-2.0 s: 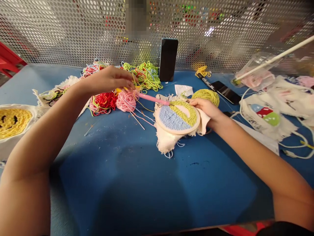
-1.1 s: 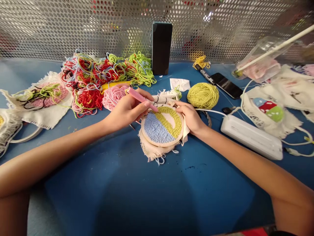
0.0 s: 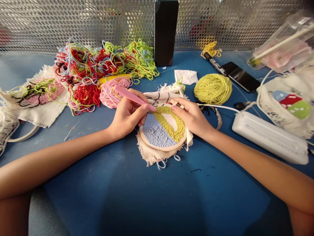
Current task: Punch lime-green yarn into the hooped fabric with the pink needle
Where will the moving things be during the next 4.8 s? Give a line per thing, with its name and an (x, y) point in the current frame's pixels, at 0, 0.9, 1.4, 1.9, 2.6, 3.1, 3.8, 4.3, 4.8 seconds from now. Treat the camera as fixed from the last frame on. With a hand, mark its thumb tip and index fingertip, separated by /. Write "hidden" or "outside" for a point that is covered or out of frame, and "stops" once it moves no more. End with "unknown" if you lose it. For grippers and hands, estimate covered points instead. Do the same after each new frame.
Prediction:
pink punch needle: (136, 99) (127, 100) (134, 109) (139, 111) (131, 107) (126, 104) (128, 104) (128, 106) (137, 115)
left hand: (152, 106)/(148, 103) (150, 105)/(141, 104) (156, 115)/(155, 116) (157, 115)/(159, 114) (147, 108)/(144, 108) (138, 105)/(141, 106) (139, 106)/(142, 106) (141, 109)/(144, 107) (153, 116)/(156, 118)

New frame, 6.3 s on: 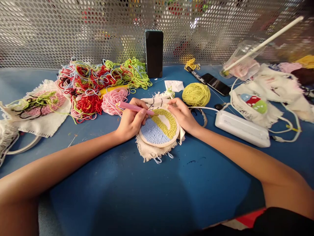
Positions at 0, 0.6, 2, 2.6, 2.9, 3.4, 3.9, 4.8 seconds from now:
pink punch needle: (136, 108) (132, 106) (133, 108) (144, 110) (135, 107) (144, 112) (150, 114) (143, 110)
left hand: (145, 110)/(146, 111) (141, 107)/(142, 108) (144, 109)/(147, 111) (154, 113)/(158, 116) (144, 107)/(148, 111) (156, 116)/(159, 117) (161, 119)/(163, 120) (157, 115)/(158, 116)
right hand: (168, 106)/(168, 107) (168, 106)/(174, 113) (167, 108)/(173, 114) stops

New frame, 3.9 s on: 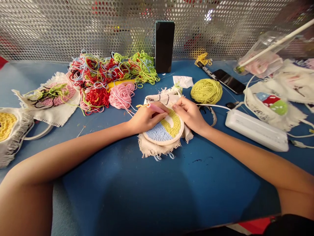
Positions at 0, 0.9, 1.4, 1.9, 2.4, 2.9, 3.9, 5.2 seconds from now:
embroidery hoop with fabric: (163, 125) (164, 126) (162, 113) (161, 114) (164, 116) (163, 116) (165, 118) (187, 96)
pink punch needle: (156, 109) (150, 105) (144, 100) (142, 97) (140, 97) (139, 99) (145, 106) (169, 88)
left hand: (168, 115)/(170, 116) (164, 110)/(165, 111) (159, 102)/(161, 101) (152, 96)/(156, 99) (151, 97)/(154, 101) (150, 99)/(153, 101) (158, 107)/(161, 108) (152, 97)/(158, 94)
right hand: (173, 106)/(179, 112) (173, 105)/(179, 111) (182, 101)/(183, 99) (175, 105)/(173, 108) (176, 104)/(171, 107) (174, 104)/(171, 100) (177, 105)/(171, 101) (218, 79)/(207, 70)

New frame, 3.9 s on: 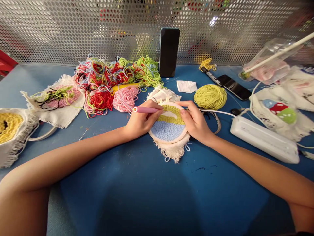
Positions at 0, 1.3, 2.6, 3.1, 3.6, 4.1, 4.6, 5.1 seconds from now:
embroidery hoop with fabric: (168, 123) (191, 102) (195, 116) (194, 119) (188, 118) (169, 127) stops
pink punch needle: (148, 110) (173, 94) (162, 85) (159, 96) (159, 96) (152, 94) (143, 104) (140, 102)
lime-green yarn ball: (210, 97) hidden (189, 90) (189, 99) stops
left hand: (161, 112)/(164, 113) (156, 102)/(161, 99) (124, 70)/(124, 73) (121, 79)/(125, 81) unknown
right hand: (181, 111)/(175, 106) (224, 87)/(212, 77) (198, 91)/(186, 90) (194, 96)/(185, 96) (195, 94)/(185, 92) (183, 108)/(173, 103) (180, 111)/(172, 107) (180, 111)/(172, 108)

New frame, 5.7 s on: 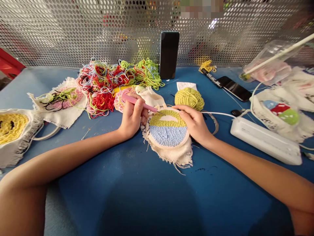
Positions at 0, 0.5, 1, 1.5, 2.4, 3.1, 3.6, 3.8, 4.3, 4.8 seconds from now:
pink punch needle: (140, 103) (138, 103) (139, 104) (150, 113) (140, 104) (147, 106) (143, 105) (142, 105) (141, 104) (149, 107)
left hand: (141, 100)/(141, 104) (140, 100)/(141, 104) (142, 102)/(142, 105) (163, 118)/(162, 119) (144, 103)/(146, 106) (158, 110)/(157, 114) (149, 102)/(152, 108) (148, 103)/(150, 107) (146, 102)/(148, 107) (158, 108)/(159, 114)

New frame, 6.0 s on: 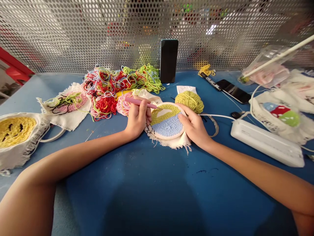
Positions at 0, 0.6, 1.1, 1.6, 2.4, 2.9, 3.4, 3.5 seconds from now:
pink punch needle: (141, 103) (139, 102) (149, 106) (145, 103) (148, 106) stops
left hand: (147, 100)/(149, 104) (145, 101)/(147, 103) (157, 107)/(159, 110) (151, 101)/(153, 104) (157, 106)/(161, 110) (152, 101)/(156, 107) (152, 102)/(155, 107) (155, 104)/(158, 108)

